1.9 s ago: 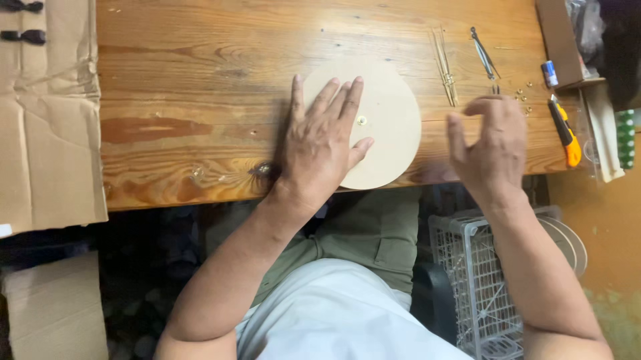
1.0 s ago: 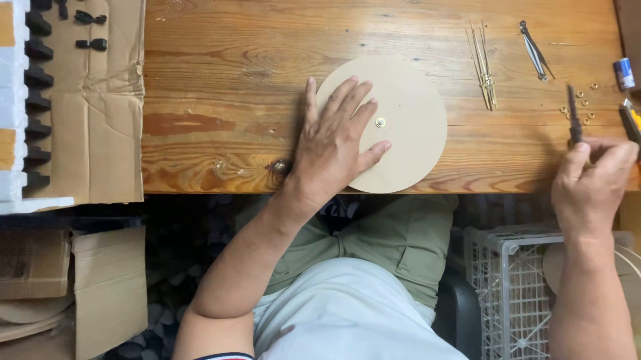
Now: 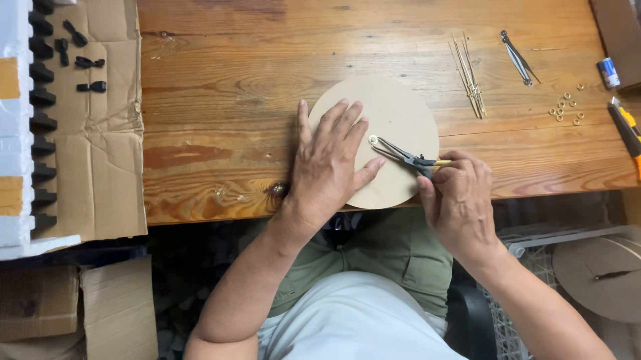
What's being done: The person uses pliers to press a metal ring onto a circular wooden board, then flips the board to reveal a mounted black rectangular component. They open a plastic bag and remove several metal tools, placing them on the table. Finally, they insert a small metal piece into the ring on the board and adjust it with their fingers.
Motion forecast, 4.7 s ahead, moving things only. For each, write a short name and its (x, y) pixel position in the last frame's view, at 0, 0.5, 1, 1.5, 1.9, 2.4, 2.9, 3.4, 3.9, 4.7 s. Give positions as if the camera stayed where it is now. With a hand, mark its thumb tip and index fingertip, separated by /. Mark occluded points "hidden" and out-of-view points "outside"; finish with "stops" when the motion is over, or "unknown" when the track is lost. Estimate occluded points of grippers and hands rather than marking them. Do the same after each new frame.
left hand: (385, 160)/(365, 123) (384, 159)/(365, 122) (384, 159)/(365, 123) (383, 160)/(366, 124) (384, 159)/(367, 123) (384, 159)/(365, 123) (385, 160)/(364, 123) (385, 158)/(364, 136) (377, 159)/(363, 139) (367, 200)/(365, 130)
right hand: (422, 178)/(438, 180) (409, 183)/(430, 181) (415, 177)/(435, 186) (415, 178)/(435, 192) (415, 176)/(434, 193) (414, 176)/(432, 194) (410, 177)/(408, 153) (417, 177)/(440, 187) (416, 174)/(434, 191) (415, 174)/(431, 191)

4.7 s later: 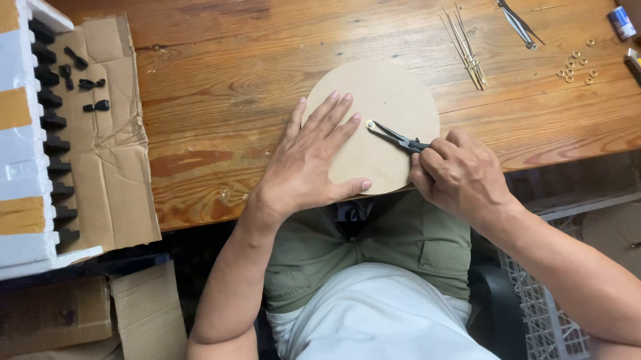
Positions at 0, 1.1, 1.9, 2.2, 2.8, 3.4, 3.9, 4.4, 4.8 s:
round wooden clock board: (371, 126) (376, 124) (378, 123) stops
left hand: (370, 185)/(361, 115) (396, 203)/(361, 145) (378, 191)/(330, 129) (394, 209)/(349, 153) (374, 181)/(325, 120) (365, 173)/(322, 102) (388, 190)/(332, 133) (378, 186)/(322, 117) (370, 194)/(319, 109)

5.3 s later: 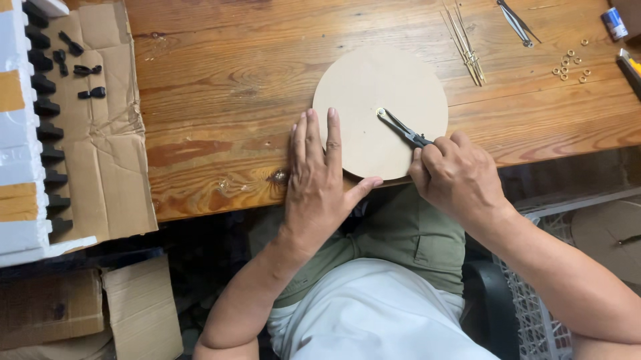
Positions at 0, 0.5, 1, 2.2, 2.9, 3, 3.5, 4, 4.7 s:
yellow-handled needle-nose pliers: (417, 140) (417, 140) (416, 140) (446, 133) (482, 134) (485, 132) (548, 105) (557, 98) (592, 107)
left hand: (384, 180)/(333, 112) (373, 181)/(323, 105) (388, 179)/(333, 119) (390, 171)/(347, 120) (382, 110)/(377, 113) (382, 109)/(377, 114) (341, 99)/(311, 74) (341, 96)/(320, 82) (341, 95)/(320, 81)
right hand: (422, 149)/(439, 171) (422, 150)/(437, 171) (421, 150)/(437, 173) (448, 143)/(467, 164) (486, 142)/(505, 164) (489, 141)/(508, 163) (549, 115)/(563, 135) (554, 106)/(573, 130) (585, 119)/(613, 125)

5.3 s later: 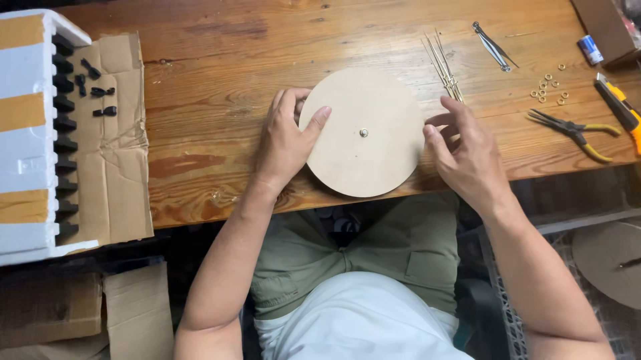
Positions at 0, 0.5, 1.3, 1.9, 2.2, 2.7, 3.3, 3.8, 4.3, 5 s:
round wooden clock board: (363, 132) (362, 119) (355, 135) (349, 131) (355, 135) (356, 144) (365, 129) (358, 134) stops
left hand: (329, 108)/(310, 95) (316, 95)/(313, 85) (267, 140)/(302, 122) (289, 154)/(290, 119) (292, 159)/(291, 124) (294, 164)/(307, 118) (311, 130)/(299, 112) (313, 129)/(297, 125) (313, 135)/(297, 118) (335, 81)/(317, 63)
right hand: (428, 130)/(443, 101) (429, 109)/(424, 101) (417, 165)/(417, 168) (398, 175)/(369, 157) (392, 185)/(359, 164) (385, 175)/(369, 166) (401, 130)/(416, 115) (397, 137)/(421, 106) (591, 20)/(609, 16) outside

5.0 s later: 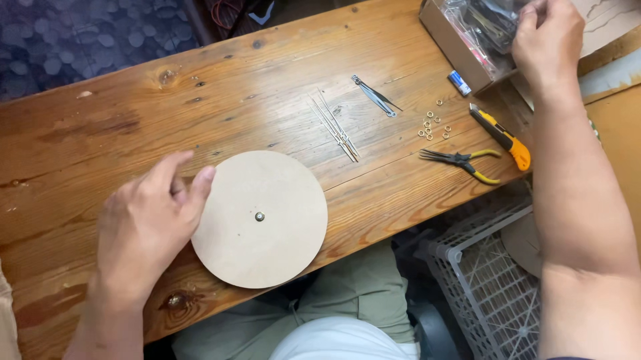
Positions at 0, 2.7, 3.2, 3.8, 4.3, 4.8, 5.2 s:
clear plastic bag of black clock hands: (488, 24) (495, 32) (488, 27) (487, 23) (508, 15) (509, 12) (495, 5)
clear plastic bag of brass parts: (501, 60) hidden (506, 50) (505, 44) (512, 48) (513, 31) (515, 12)
left hand: (211, 179)/(192, 158) (470, 32)/(468, 38) (460, 35)/(460, 40) (461, 36)/(459, 41) (486, 6)/(473, 26) outside/(493, 0) (473, 2)/(474, 8)

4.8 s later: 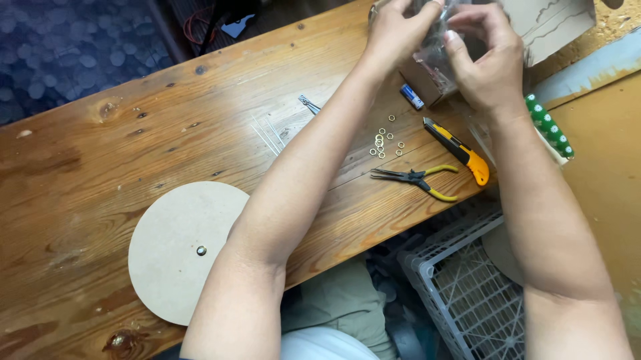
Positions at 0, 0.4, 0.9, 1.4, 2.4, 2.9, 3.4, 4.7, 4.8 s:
clear plastic bag of black clock hands: (437, 30) (413, 25) (363, 42) (328, 43) (327, 39) (346, 48) (348, 51) (341, 49) (342, 49)
clear plastic bag of brass parts: (457, 42) (450, 26) outside (437, 40) stops
left hand: (439, 1)/(436, 11) (405, 19)/(408, 25) (364, 34)/(364, 45) (330, 34)/(326, 40) (327, 18)/(328, 32) (347, 27)/(340, 40) (349, 32)/(355, 32) (345, 32)/(348, 27) (344, 30)/(349, 28)
right hand: (450, 33)/(454, 22) (440, 12)/outside (427, 20)/(436, 19) (364, 75)/(359, 70) (376, 26)/(386, 25) (376, 39)/(379, 32) (365, 38)/(366, 26) (359, 40)/(366, 30) (359, 41)/(365, 32)

